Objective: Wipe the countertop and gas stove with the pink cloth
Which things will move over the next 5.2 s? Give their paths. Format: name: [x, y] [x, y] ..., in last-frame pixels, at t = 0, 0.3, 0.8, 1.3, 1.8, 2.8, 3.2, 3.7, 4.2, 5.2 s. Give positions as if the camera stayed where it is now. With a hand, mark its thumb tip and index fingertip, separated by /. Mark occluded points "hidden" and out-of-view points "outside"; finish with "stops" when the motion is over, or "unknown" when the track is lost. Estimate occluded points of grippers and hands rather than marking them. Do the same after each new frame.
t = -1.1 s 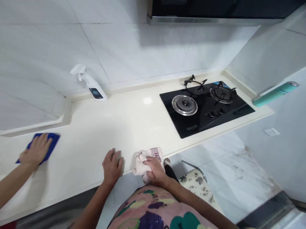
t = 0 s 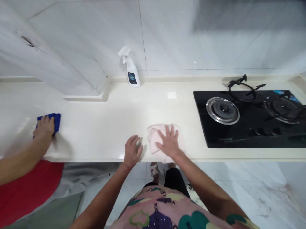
pink cloth: [164, 140] [147, 156] [198, 157] [143, 155] [135, 157] [144, 155] [144, 156] [116, 153] [156, 131] [145, 112]
left hand: [141, 145]/[139, 138] [128, 148]/[128, 142] [128, 150]/[128, 147] [123, 153]/[122, 147] [146, 166]/[138, 152] [153, 167]/[151, 148] [148, 158]/[148, 146] [129, 148]/[121, 140] [168, 135]/[165, 125] [154, 111]/[147, 105]
right hand: [155, 144]/[158, 131] [141, 168]/[134, 159] [197, 164]/[192, 156] [134, 166]/[125, 158] [168, 145]/[165, 140] [179, 142]/[179, 135] [181, 143]/[179, 136] [182, 143]/[179, 136] [187, 141]/[188, 134] [186, 142]/[185, 135]

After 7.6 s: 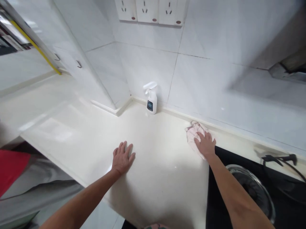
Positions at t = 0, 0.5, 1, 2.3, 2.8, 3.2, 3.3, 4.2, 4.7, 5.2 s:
pink cloth: [198, 138] [185, 195] [182, 144] [207, 74] [217, 98] [223, 113] [225, 118] [166, 109] [212, 126] [247, 148]
right hand: [195, 138]/[196, 133] [178, 207]/[181, 198] [181, 143]/[183, 138] [202, 88]/[199, 79] unknown

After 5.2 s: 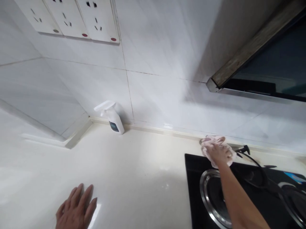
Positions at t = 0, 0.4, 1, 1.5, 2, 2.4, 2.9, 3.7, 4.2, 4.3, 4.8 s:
pink cloth: [217, 150] [184, 144] [130, 142] [132, 146] [114, 173] [114, 192] [119, 187] [102, 136] [96, 145] [91, 158] [76, 192]
left hand: [93, 201]/[91, 187] [94, 201]/[92, 188] [96, 203]/[94, 189] [97, 203]/[95, 190] [98, 203]/[95, 190] [92, 205]/[88, 192] [128, 190]/[125, 173] [112, 138]/[111, 131] [102, 146]/[99, 140] [98, 157]/[95, 150] [88, 183]/[86, 172]
right hand: [210, 146]/[216, 146] [178, 144]/[182, 142] [127, 150]/[128, 143] [129, 148]/[128, 141] [108, 188]/[107, 176] [154, 164]/[156, 157] [155, 156]/[161, 151] stops

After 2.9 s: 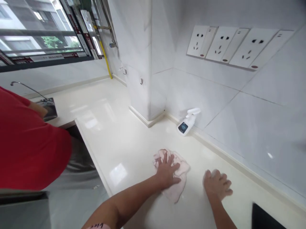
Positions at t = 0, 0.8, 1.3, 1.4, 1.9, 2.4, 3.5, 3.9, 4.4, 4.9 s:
pink cloth: [172, 173] [167, 125] [162, 130] [158, 138] [147, 154] [162, 145] [176, 176] [149, 173] [165, 189] [113, 176]
left hand: [179, 181]/[179, 165] [174, 131]/[174, 125] [167, 133]/[165, 127] [163, 140]/[161, 133] [154, 153]/[154, 145] [171, 146]/[168, 137] [186, 185]/[190, 171] [158, 174]/[159, 162] [174, 192]/[173, 175] [120, 172]/[116, 163]
right hand: [209, 170]/[215, 170] [209, 172]/[217, 171] [210, 172]/[218, 172] [210, 171]/[218, 172] [209, 172]/[217, 172] [210, 172]/[218, 172] [210, 171]/[218, 171] [211, 172]/[218, 171] [213, 191]/[218, 184] [214, 196]/[218, 186]

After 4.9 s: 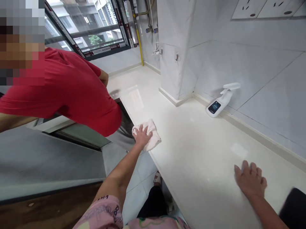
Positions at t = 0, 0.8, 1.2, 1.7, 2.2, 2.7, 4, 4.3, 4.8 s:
pink cloth: [147, 135] [154, 147] [154, 126] [168, 157] [172, 120] [191, 157] [253, 149] [259, 172] [238, 174]
left hand: [152, 133]/[148, 127] [159, 146]/[157, 137] [161, 123]/[157, 117] [172, 159]/[177, 150] [180, 119]/[177, 113] [194, 160]/[202, 155] [266, 159]/[269, 152] [278, 189]/[280, 178] [249, 193]/[256, 183]
right hand: [237, 167]/[244, 163] [234, 178]/[240, 170] [227, 194]/[239, 184] [227, 192]/[235, 184] [228, 189]/[235, 184] [229, 188]/[234, 182] [227, 184]/[234, 176] [229, 183]/[235, 177] [248, 202]/[240, 197]

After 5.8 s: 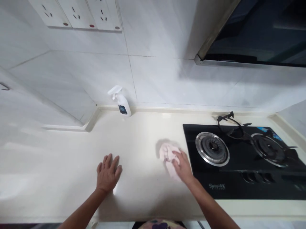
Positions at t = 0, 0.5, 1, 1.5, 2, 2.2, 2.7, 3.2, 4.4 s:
pink cloth: [171, 159] [179, 133] [180, 172] [163, 206] [170, 195] [177, 195] [163, 193] [157, 207] [169, 126]
right hand: [175, 160]/[171, 153] [175, 135]/[176, 128] [175, 176]/[179, 165] [161, 216]/[161, 206] [188, 198]/[189, 188] [199, 199]/[200, 188] [153, 207]/[153, 192] [164, 211]/[161, 201] [163, 126]/[165, 121]

